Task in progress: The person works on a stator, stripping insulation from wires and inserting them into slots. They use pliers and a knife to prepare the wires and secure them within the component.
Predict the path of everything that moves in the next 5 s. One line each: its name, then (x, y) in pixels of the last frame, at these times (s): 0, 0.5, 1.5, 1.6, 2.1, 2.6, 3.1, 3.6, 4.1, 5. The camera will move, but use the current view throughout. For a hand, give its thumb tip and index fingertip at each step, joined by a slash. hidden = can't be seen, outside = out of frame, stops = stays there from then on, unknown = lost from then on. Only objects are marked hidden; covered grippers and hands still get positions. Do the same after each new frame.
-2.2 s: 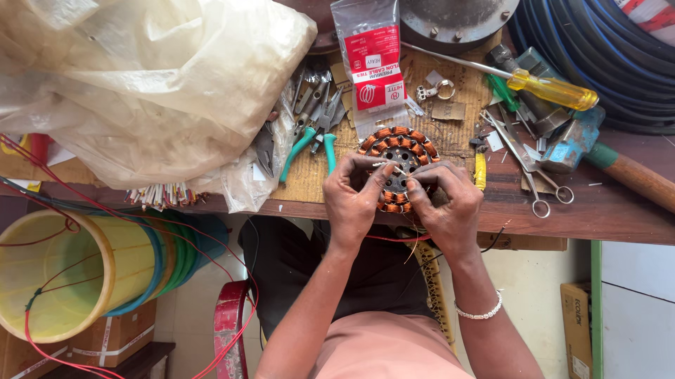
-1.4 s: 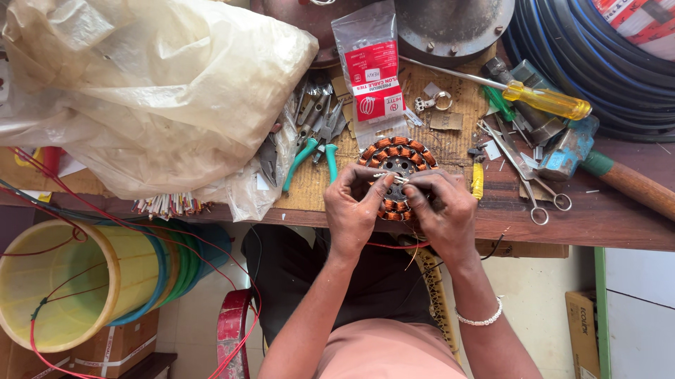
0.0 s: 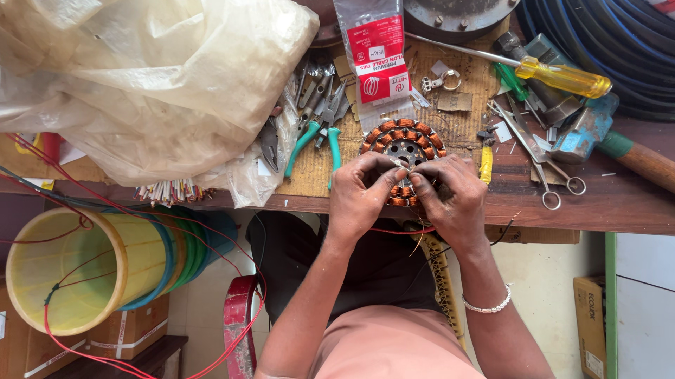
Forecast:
small white insulation sleeve: (401, 165) (405, 169) (425, 167) (427, 171) (432, 170) (429, 162) (360, 185) (391, 211) (400, 198) (378, 166)
red lead wire with cream sleeve: (418, 232) (418, 232) (427, 234) (429, 236) (426, 235) (424, 235) (423, 234) (421, 221) (431, 227) (414, 232)
left hand: (401, 172)/(398, 168) (404, 176)/(400, 171) (418, 175)/(422, 160) (422, 176)/(429, 160) (427, 174)/(431, 159) (423, 166)/(427, 150) (366, 191)/(364, 178) (393, 216)/(393, 205) (403, 201)/(406, 191) (377, 164)/(380, 159)
right hand: (411, 176)/(419, 170) (414, 177)/(417, 167) (424, 177)/(431, 164) (425, 180)/(433, 167) (423, 181)/(433, 169) (421, 183)/(428, 171) (418, 213)/(417, 196) (449, 175)/(441, 175) (457, 165)/(449, 156) (412, 187)/(419, 182)

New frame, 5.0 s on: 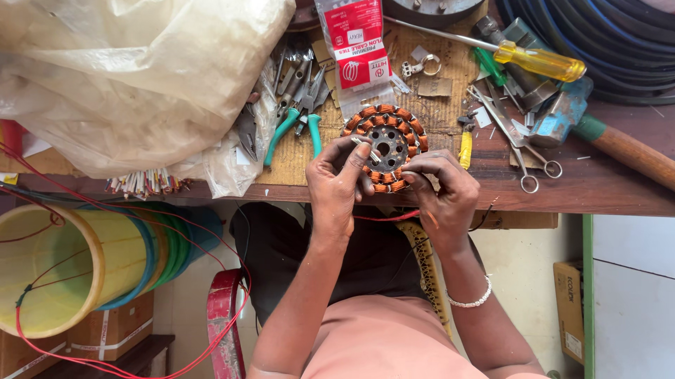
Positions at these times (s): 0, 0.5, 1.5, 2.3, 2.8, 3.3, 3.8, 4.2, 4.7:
small white insulation sleeve: (366, 149) (369, 151) (371, 154) (377, 158) (385, 165) (384, 162) (385, 165) (394, 173) (393, 172)
left hand: (365, 147)/(368, 142) (366, 149)/(365, 151) (371, 152)/(369, 157) (375, 155)/(374, 160) (382, 164)/(382, 160) (382, 162)/(382, 160) (386, 165)/(385, 161) (393, 173)/(391, 166) (392, 175)/(391, 167)
right hand: (402, 170)/(408, 164) (399, 169)/(404, 167) (399, 167)/(403, 163) (392, 167)/(396, 155) (398, 173)/(405, 167) (408, 175)/(413, 167) stops

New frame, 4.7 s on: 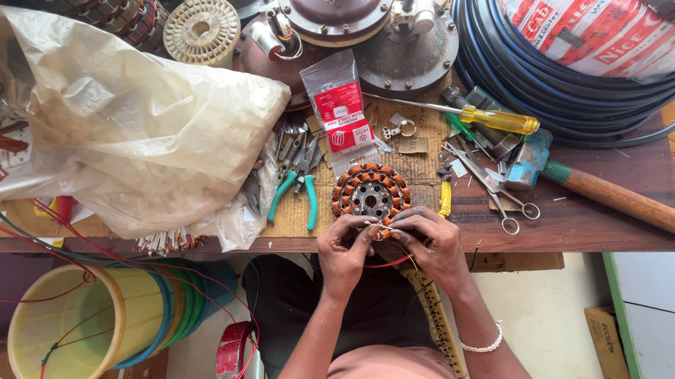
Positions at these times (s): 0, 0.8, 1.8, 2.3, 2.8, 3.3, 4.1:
small white insulation sleeve: (378, 225) (397, 217) (384, 211) (377, 208) (335, 226) (297, 242) (319, 232)
red lead wire with cream sleeve: (401, 260) (397, 262) (378, 267) (362, 275) (343, 274) stops
left hand: (377, 228)/(375, 221) (392, 224)/(392, 210) (398, 220)/(397, 208) (380, 215)/(376, 202) (350, 225)/(344, 215) (300, 245)/(302, 238) (319, 236)/(322, 227)
right hand: (392, 233)/(393, 223) (401, 224)/(406, 217) (404, 235)/(406, 223) (405, 228)/(403, 215) (439, 204)/(432, 181) (370, 265)/(362, 253) (358, 230)/(360, 225)

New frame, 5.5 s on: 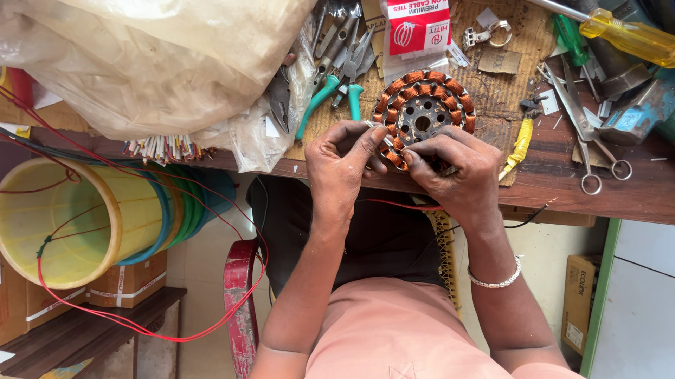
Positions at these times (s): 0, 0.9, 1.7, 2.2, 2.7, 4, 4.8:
small white insulation sleeve: (380, 134) (387, 134) (407, 143) (416, 149) (408, 149) hidden hidden
left hand: (380, 131)/(380, 129) (387, 133)/(387, 129) (406, 141)/(404, 135) (420, 152)/(418, 142) (402, 150)/(403, 139) (445, 140)/(449, 116) (467, 111)/(469, 86)
right hand: (408, 153)/(414, 147) (416, 151)/(425, 141) (421, 150)/(430, 142) (429, 162)/(431, 149) (430, 161)/(432, 147) (447, 149)/(456, 133) (455, 139)/(465, 133)

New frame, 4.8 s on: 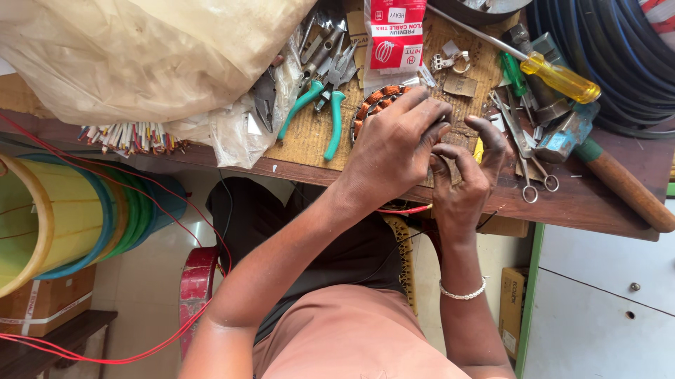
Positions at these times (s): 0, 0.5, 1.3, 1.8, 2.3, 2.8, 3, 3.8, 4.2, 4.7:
small white insulation sleeve: hidden hidden hidden (369, 210) (327, 160) (354, 157) (359, 156) (365, 159) (360, 153) (368, 160)
left hand: (442, 130)/(445, 109) (445, 121)/(446, 105) (337, 157)/(343, 143) (371, 210)/(374, 201) (327, 159)/(329, 154) (353, 155)/(350, 155) (360, 153)/(352, 155) (364, 155)/(360, 159) (361, 153)/(358, 149) (367, 160)/(365, 154)
right hand: (426, 156)/(435, 151) (423, 159)/(429, 152) (411, 184)/(419, 169) (408, 182)/(408, 177) (375, 175)/(377, 166) (378, 174)/(381, 169) (378, 172)/(382, 167) (375, 171)/(385, 162) (389, 170)/(395, 164) (389, 173)/(399, 163)

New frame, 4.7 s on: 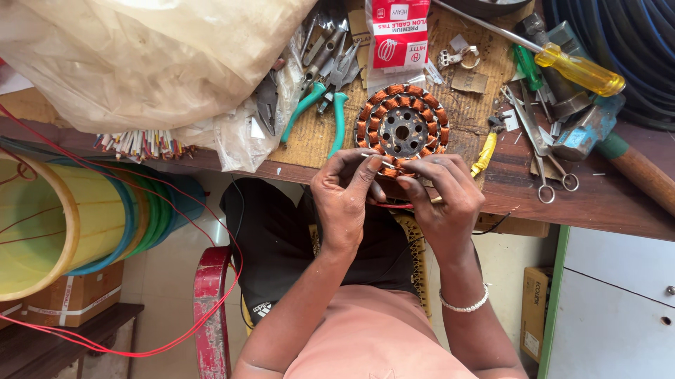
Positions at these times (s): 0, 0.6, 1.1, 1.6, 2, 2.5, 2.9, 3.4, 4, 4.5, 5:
small white insulation sleeve: (378, 160) (385, 165) (392, 169) (396, 174) (394, 176) (417, 176) hidden hidden hidden hidden hidden
red lead wire with cream sleeve: (402, 206) (402, 206) (402, 206) (402, 206) (402, 206) (420, 209) (429, 202) hidden hidden (336, 197) (337, 195)
left hand: (377, 160)/(375, 154) (383, 165)/(382, 159) (393, 170)/(389, 160) (400, 176)/(397, 168) (384, 174)/(382, 168) (412, 182)/(409, 178) (442, 166)/(435, 160) (442, 161)/(431, 153) (439, 156)/(424, 146) (443, 153)/(427, 145) (442, 158)/(430, 147)
right hand: (399, 174)/(409, 163) (406, 174)/(412, 167) (407, 179)/(414, 167) (404, 179)/(409, 169) (405, 179)/(411, 170) (410, 184)/(420, 168) (433, 170)/(438, 162) (437, 165)/(445, 162) (434, 161)/(444, 153) (437, 154)/(443, 150) (444, 163)/(439, 148)

